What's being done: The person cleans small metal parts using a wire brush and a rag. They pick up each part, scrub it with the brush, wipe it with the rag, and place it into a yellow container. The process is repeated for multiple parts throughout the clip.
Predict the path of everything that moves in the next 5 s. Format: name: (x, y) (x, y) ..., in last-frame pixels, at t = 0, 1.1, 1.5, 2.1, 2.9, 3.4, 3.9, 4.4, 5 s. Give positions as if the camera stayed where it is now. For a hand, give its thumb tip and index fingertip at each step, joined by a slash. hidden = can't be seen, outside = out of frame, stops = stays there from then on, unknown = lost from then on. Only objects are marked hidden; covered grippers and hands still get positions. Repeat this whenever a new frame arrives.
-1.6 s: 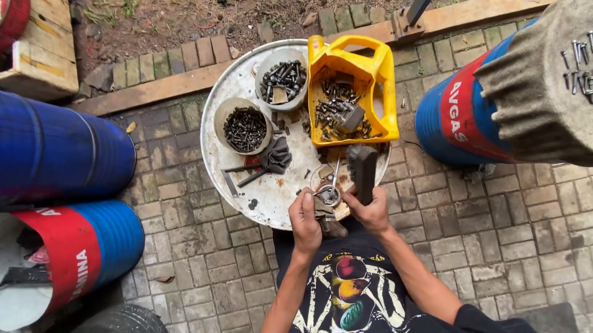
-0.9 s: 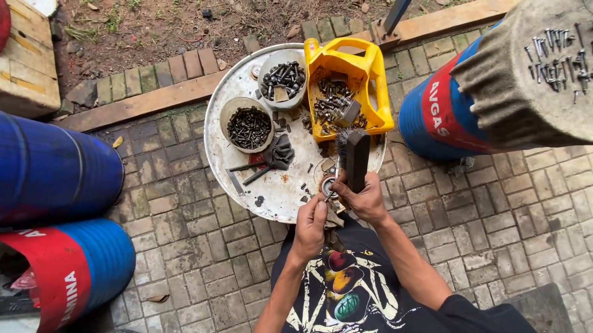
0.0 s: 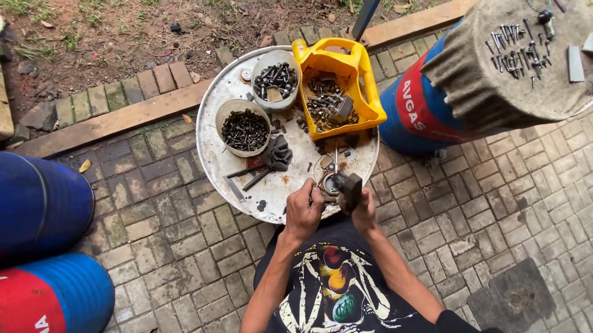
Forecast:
dark wire brush: (350, 190) (335, 169) (321, 164) (320, 161) (325, 167) (324, 162) (334, 159) (340, 164) (332, 173)
dirty grey-brown rag: hidden (306, 190) (313, 191) (319, 185) (315, 185) (322, 184) (321, 183) (309, 185) (308, 184)
long thin metal bolt: (317, 185) (293, 157) (302, 163) (306, 163) (306, 160) (311, 160) (315, 160) (304, 159) (303, 157)
left hand: (317, 191)/(318, 200) (285, 168)/(297, 178) (295, 169)/(305, 186) (305, 168)/(315, 181) (302, 167)/(312, 182) (310, 165)/(318, 179) (309, 164)/(318, 179) (295, 167)/(304, 182) (293, 163)/(306, 180)
right hand: (369, 188)/(343, 210) (346, 170)/(337, 195) (333, 167)/(324, 186) (334, 166)/(326, 182) (335, 172)/(335, 194) (330, 166)/(326, 185) (345, 160)/(332, 183) (351, 168)/(343, 192) (347, 178)/(343, 199)

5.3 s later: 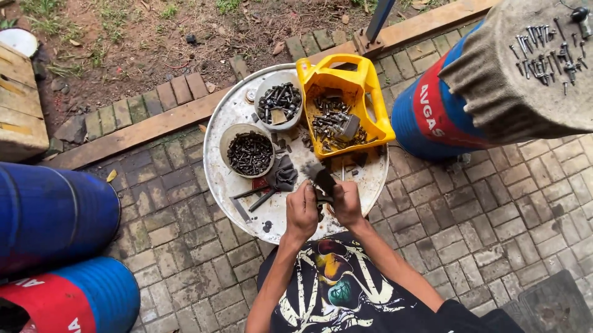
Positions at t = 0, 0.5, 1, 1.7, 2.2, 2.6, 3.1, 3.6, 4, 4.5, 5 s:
dark wire brush: (322, 179) (340, 180) (346, 188) (347, 185) (356, 191) (379, 167) (368, 170) (355, 173) (357, 160) (349, 190) (334, 206)
dirty grey-brown rag: (321, 205) (318, 203) (311, 207) (320, 206) (313, 214) (327, 241) (332, 263) (329, 251) (322, 233) (316, 223) (315, 225)
long thin metal bolt: (308, 180) (314, 179) (304, 185) (313, 185) (308, 186) (330, 195) (332, 206) (328, 213) (312, 194) (310, 193) (308, 197)
left hand: (312, 187)/(319, 203) (305, 187)/(313, 202) (295, 192)/(304, 207) (306, 195)/(313, 207) (298, 192)/(313, 205) (320, 197)/(323, 210) (329, 211)/(328, 225) (331, 220)/(342, 238) (319, 208)/(322, 220) (302, 206)/(312, 220) (303, 213)/(311, 226)
right hand: (327, 182)/(325, 203) (351, 183)/(340, 210) (360, 191)/(353, 216) (356, 185)/(347, 212) (367, 196)/(362, 221) (346, 186)/(341, 179) (338, 194)/(337, 195) (325, 199)/(331, 207) (340, 182)/(349, 201) (358, 195)/(355, 220) (338, 210)/(341, 225)

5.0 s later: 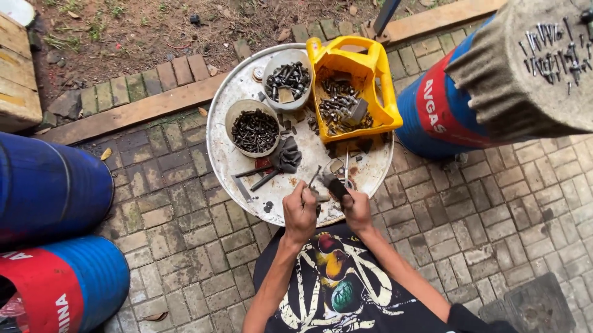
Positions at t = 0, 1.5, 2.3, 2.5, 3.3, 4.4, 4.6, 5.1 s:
dark wire brush: (337, 190) (341, 182) (349, 165) (336, 162) (331, 182) (348, 176) (332, 176) (381, 164)
dirty grey-brown rag: (320, 203) (315, 197) (320, 183) (323, 188) (313, 188) (320, 190) (324, 190) (344, 208)
long thin metal bolt: (314, 176) (308, 184) (313, 168) (323, 175) hidden (318, 178) (323, 181) (339, 188)
left hand: (309, 191)/(315, 205) (307, 194)/(310, 203) (310, 179)/(312, 185) (321, 186)/(320, 192) (313, 187)/(313, 185) (312, 190)/(314, 186) (318, 190)/(323, 185) (330, 198)/(341, 198)
right hand: (341, 194)/(343, 209) (350, 190)/(352, 212) (359, 173)/(357, 198) (344, 173)/(337, 195) (339, 187)/(337, 209) (357, 181)/(349, 211) (342, 185)/(341, 208) (351, 187)/(360, 197)

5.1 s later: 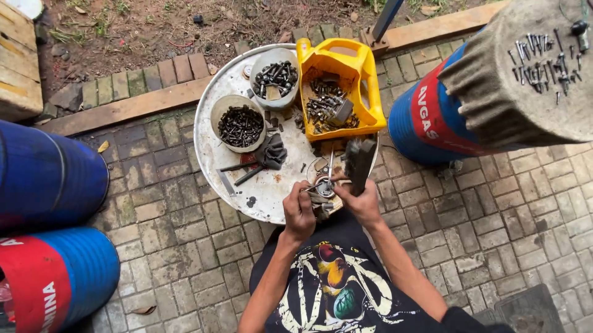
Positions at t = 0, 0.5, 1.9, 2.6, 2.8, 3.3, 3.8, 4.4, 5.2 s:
dark wire brush: (359, 165) (365, 184) (310, 209) (312, 207) (326, 203) (316, 208) (310, 196) (308, 190) (306, 187)
dirty grey-brown rag: (320, 205) (325, 229) (315, 234) (310, 232) (301, 232) (309, 227) (309, 221) (307, 208) (306, 203)
long thin metal bolt: (317, 186) (320, 206) hidden hidden (292, 209) (294, 205) hidden hidden hidden
left hand: (306, 195)/(318, 196) (311, 214)/(323, 221) (303, 222)/(310, 233) (292, 219)/(301, 231) (287, 220)/(293, 231) (293, 213)/(299, 223) (294, 205)/(303, 214) (295, 200)/(302, 210) (286, 188)/(296, 199)
right hand: (329, 186)/(338, 196) (330, 199)/(324, 195) (321, 214)/(327, 223) (324, 214)/(322, 224) (341, 208)/(344, 223) (330, 214)/(325, 223) (319, 200)/(315, 219) (316, 196)/(316, 211) (317, 193)/(315, 206)

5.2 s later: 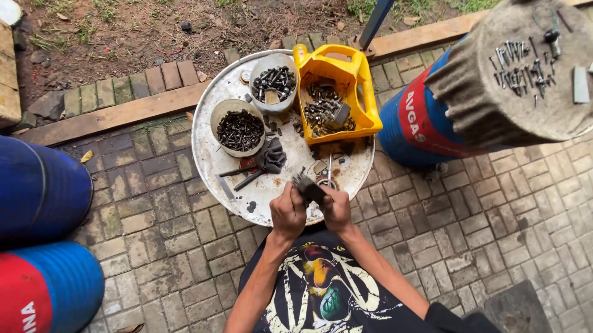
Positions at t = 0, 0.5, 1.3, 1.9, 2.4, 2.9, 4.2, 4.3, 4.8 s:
dark wire brush: (309, 190) (324, 190) (317, 193) (345, 168) (343, 168) (336, 188) (353, 151) (350, 149) (342, 149)
dirty grey-brown rag: (311, 205) (310, 203) (309, 204) (310, 217) (318, 234) (319, 232) (335, 191) (339, 189) (322, 179)
long thin metal bolt: hidden (304, 189) (305, 191) (306, 192) (315, 203) (307, 199) (319, 166) (324, 164) (309, 157)
left hand: (292, 191)/(301, 202) (295, 197)/(303, 206) (299, 198)/(307, 201) (290, 198)/(304, 208) (306, 205)/(317, 224) (307, 206)/(323, 220) (317, 177)/(336, 186) (324, 175)/(346, 187) (310, 166)/(327, 185)
right hand: (322, 195)/(318, 208) (332, 194)/(326, 215) (326, 200)/(321, 215) (319, 193)/(314, 187) (315, 186)/(319, 199) (352, 199)/(347, 190) (367, 151)/(366, 171) (369, 145)/(357, 166) (354, 151)/(357, 169)

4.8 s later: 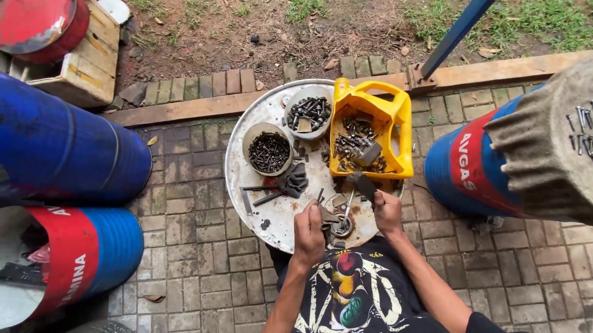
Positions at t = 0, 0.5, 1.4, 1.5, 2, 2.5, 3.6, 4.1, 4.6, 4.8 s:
dark wire brush: (365, 187) (342, 198) (357, 184) (350, 184) (361, 187) (346, 195) (374, 165) (360, 165) (352, 165) (349, 168)
dirty grey-brown rag: (328, 220) (326, 221) (331, 221) (337, 215) (330, 211) (321, 209) (341, 241) (344, 243) (346, 228) (343, 226)
long thin metal bolt: (320, 195) (317, 197) (323, 193) (328, 193) (323, 189) (313, 189) (332, 196) (336, 196) (335, 201) (330, 199)
left hand: (318, 205)/(332, 227) (315, 207)/(328, 223) (317, 207)/(329, 217) (323, 207)/(332, 216) (316, 201)/(325, 214) (306, 201)/(317, 214) (323, 199)/(328, 218) (332, 204)/(334, 219) (337, 214)/(340, 224) (330, 212)/(337, 226)
right hand: (377, 192)/(377, 210) (351, 205)/(359, 215) (369, 190)/(366, 211) (363, 191)/(358, 207) (375, 191)/(375, 213) (359, 204)/(358, 213) (349, 188)/(344, 178) (338, 188)/(336, 185) (333, 190)/(335, 192) (331, 188)/(337, 199)

